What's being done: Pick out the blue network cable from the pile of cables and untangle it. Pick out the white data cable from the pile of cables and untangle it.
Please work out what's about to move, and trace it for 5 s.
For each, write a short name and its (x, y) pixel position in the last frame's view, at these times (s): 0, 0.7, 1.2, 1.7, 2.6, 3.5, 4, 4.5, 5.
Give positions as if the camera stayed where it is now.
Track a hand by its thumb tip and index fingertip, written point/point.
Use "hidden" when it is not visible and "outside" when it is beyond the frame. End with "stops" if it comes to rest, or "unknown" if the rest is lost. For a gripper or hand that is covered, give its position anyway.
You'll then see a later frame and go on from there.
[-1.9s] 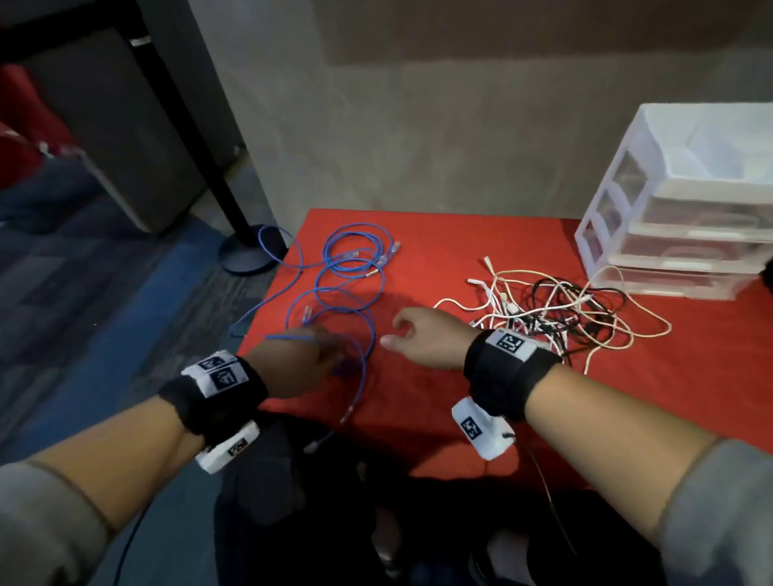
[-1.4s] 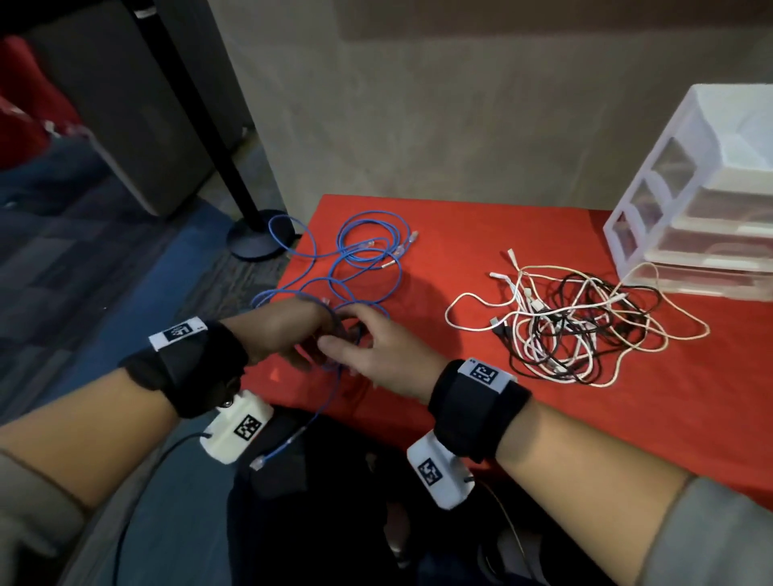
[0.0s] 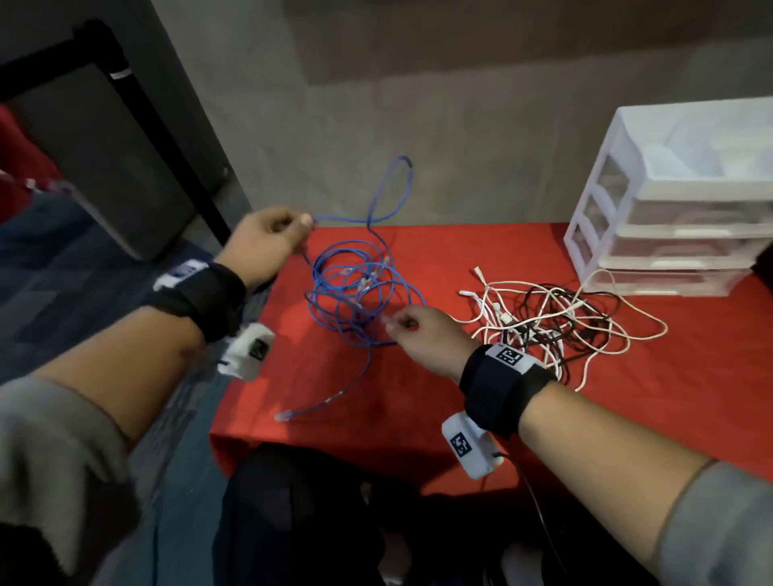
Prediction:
blue network cable: (356, 284) (351, 294) (388, 301) stops
white data cable: (513, 320) (513, 320) (514, 318) (536, 287) (536, 256) (604, 264) (633, 239) (583, 286) (731, 200)
black data cable: (562, 324) (562, 324) (562, 324) (562, 324) (562, 324) (562, 324) (562, 324) (562, 324) (478, 353)
left hand: (308, 222)/(313, 235) (280, 258)/(282, 277) (436, 371)/(441, 354) (486, 374)/(488, 354) (460, 260)/(462, 281) (492, 283)/(494, 299) (489, 278)/(485, 299) (528, 275)/(525, 288) (486, 287)/(485, 293)
right hand: (386, 323)/(390, 331) (408, 327)/(408, 321) (540, 295)/(537, 294) (584, 270)/(573, 281) (573, 239)/(569, 258) (683, 233)/(670, 245) (705, 203)/(688, 222) (559, 292)/(550, 251) outside

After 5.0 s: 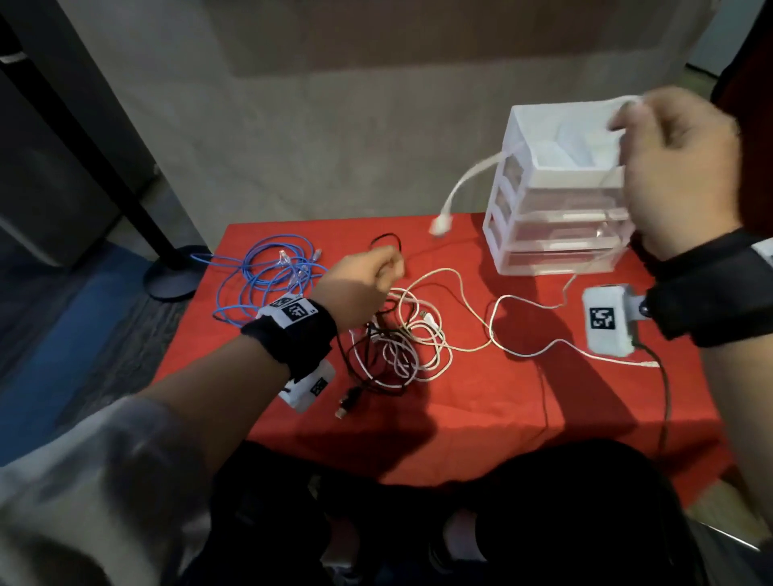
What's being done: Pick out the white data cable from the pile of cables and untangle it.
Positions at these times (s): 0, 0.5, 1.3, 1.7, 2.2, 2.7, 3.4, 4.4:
white data cable: (568, 181) (560, 303) (567, 301) (612, 330) stops
off-white data cable: (447, 296) (447, 296) (463, 294) (507, 290) (515, 228) (490, 293) (616, 236) (589, 348)
thick white data cable: (408, 344) (408, 344) (408, 344) (408, 344) (408, 344) (408, 344) (408, 344) (435, 358)
black data cable: (377, 326) (390, 312) (412, 323) stops
left hand: (399, 270)/(398, 276) (398, 305)/(393, 313) (450, 352)/(451, 332) (472, 287)/(473, 294) (395, 259)/(395, 276) (386, 276)/(395, 289) (427, 363)/(431, 336) (418, 387)/(420, 351)
right hand: (631, 109)/(608, 126) (578, 252)/(581, 265) (576, 325)/(582, 285) (493, 303)/(482, 272) (600, 188)/(589, 206) (515, 294)/(528, 304) (649, 185)/(653, 195) (443, 385)/(434, 364)

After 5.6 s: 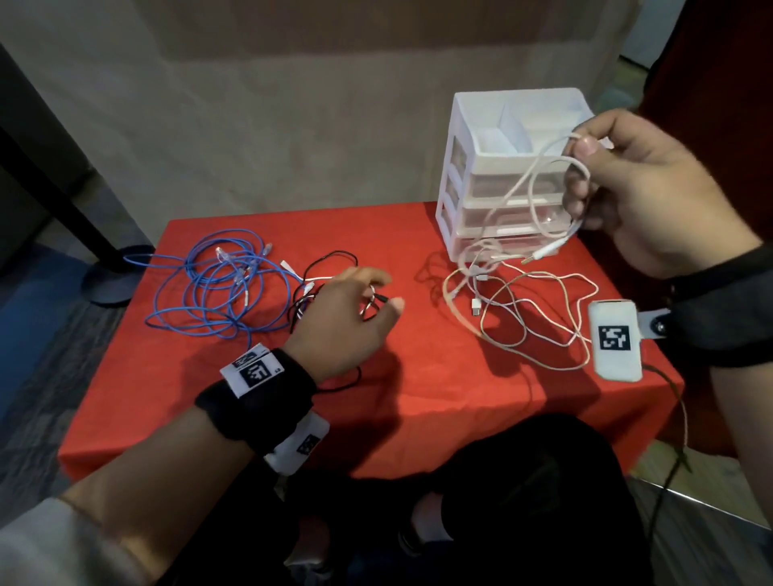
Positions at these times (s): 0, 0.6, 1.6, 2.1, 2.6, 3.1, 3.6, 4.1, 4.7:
thick white data cable: (531, 205) (466, 257) (416, 274) (425, 242) (399, 316) (426, 264) (410, 291) (528, 232) (479, 306)
left hand: (400, 301)/(394, 282) (420, 272)/(416, 291) (359, 262)/(365, 258) (309, 248)/(308, 260) (404, 269)/(396, 278) (339, 236)/(343, 254) (245, 222)/(242, 210) (469, 231)/(474, 224) (276, 279)/(280, 281)
right hand: (577, 139)/(582, 151) (491, 209)/(488, 236) (470, 276)/(452, 273) (576, 219)/(569, 221) (411, 295)/(432, 304) (477, 265)/(481, 277) (523, 271)/(527, 290) (564, 205)/(557, 203) (450, 284)/(448, 285)

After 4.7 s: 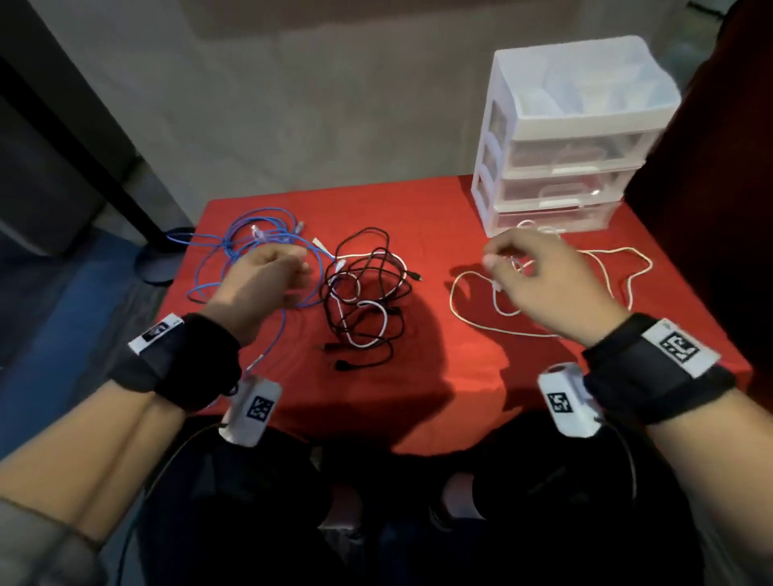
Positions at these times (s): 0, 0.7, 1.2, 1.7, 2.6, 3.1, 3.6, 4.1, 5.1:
white USB cable: (362, 296) (378, 228) (478, 164) (422, 273) (427, 297) (468, 294) (448, 274) (443, 230) (532, 274)
left hand: (308, 255)/(311, 257) (396, 287)/(386, 297) (381, 235)/(389, 240) (417, 213)/(427, 243) (433, 243)/(426, 250) (413, 267)/(440, 238) (409, 248)/(414, 269) (355, 203)/(369, 201) (370, 226)/(374, 230)
right hand: (486, 260)/(484, 260) (401, 175)/(392, 200) (634, 5)/(613, 37) (473, 193)/(465, 183) (443, 277)/(440, 258) (468, 235)/(467, 242) (457, 252)/(465, 261) (536, 190)/(536, 204) (562, 251)/(567, 233)

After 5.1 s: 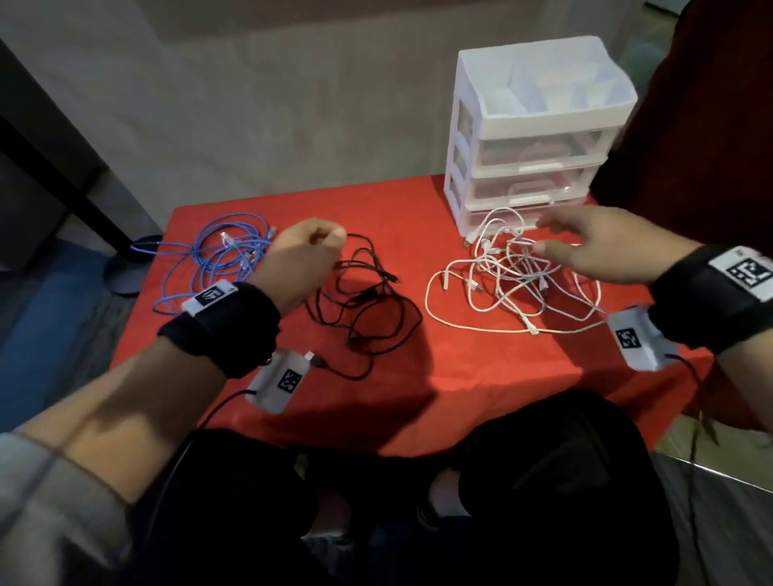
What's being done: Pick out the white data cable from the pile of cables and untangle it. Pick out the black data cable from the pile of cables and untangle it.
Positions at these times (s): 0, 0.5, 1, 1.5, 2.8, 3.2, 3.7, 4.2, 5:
black data cable: (365, 302) (351, 294) (386, 213) (363, 181) hidden hidden hidden hidden (381, 222)
black data cable: (356, 332) (356, 332) (335, 304) (343, 280) hidden hidden hidden hidden (355, 271)
left hand: (340, 229)/(345, 233) (372, 343)/(378, 330) (328, 246)/(333, 265) (260, 70)/(289, 94) unknown
right hand: (531, 247)/(535, 229) (400, 344)/(394, 348) (454, 102)/(454, 126) (391, 226)/(395, 209) unknown

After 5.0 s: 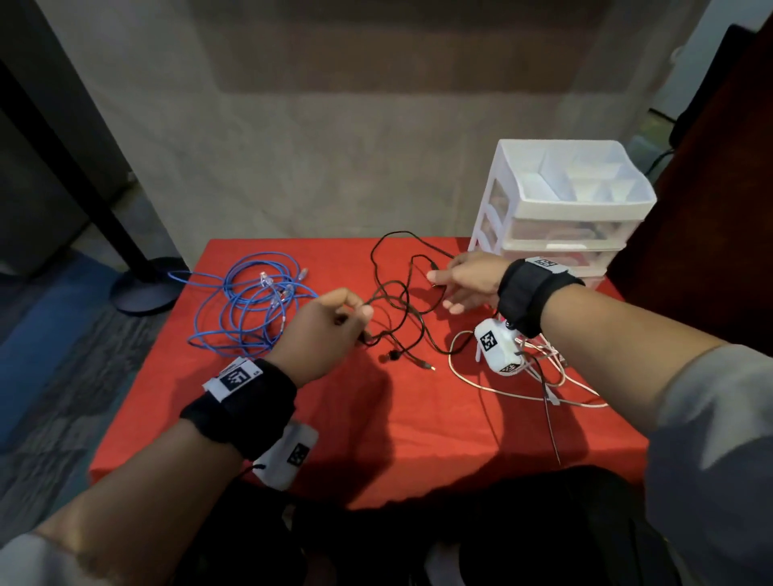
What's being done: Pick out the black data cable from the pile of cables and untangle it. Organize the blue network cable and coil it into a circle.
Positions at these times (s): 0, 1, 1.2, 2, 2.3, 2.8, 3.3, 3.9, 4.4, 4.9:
blue network cable: (251, 302) (251, 302) (251, 302) (292, 316) (343, 352) (420, 358) (405, 356) (400, 380) (377, 382) (392, 380)
black data cable: (411, 278) (378, 281) (379, 231) (422, 276) stops
black data cable: (389, 324) (366, 309) (396, 273) (433, 289) stops
left hand: (368, 309)/(362, 321) (294, 281)/(300, 284) (249, 273)/(256, 273) (315, 332)/(279, 283) (360, 341)/(323, 342) (415, 327)/(376, 349) (387, 373)/(386, 373) (376, 377)/(380, 383) (264, 356)/(290, 360) (328, 335)/(334, 350)
right hand: (427, 276)/(443, 281) (382, 245)/(380, 266) (398, 164)/(396, 188) (469, 324)/(470, 309) (484, 329)/(481, 326) (542, 324)/(533, 324) (425, 425)/(421, 408) (437, 403)/(441, 372) (479, 394)/(467, 382) (436, 381)/(441, 347)

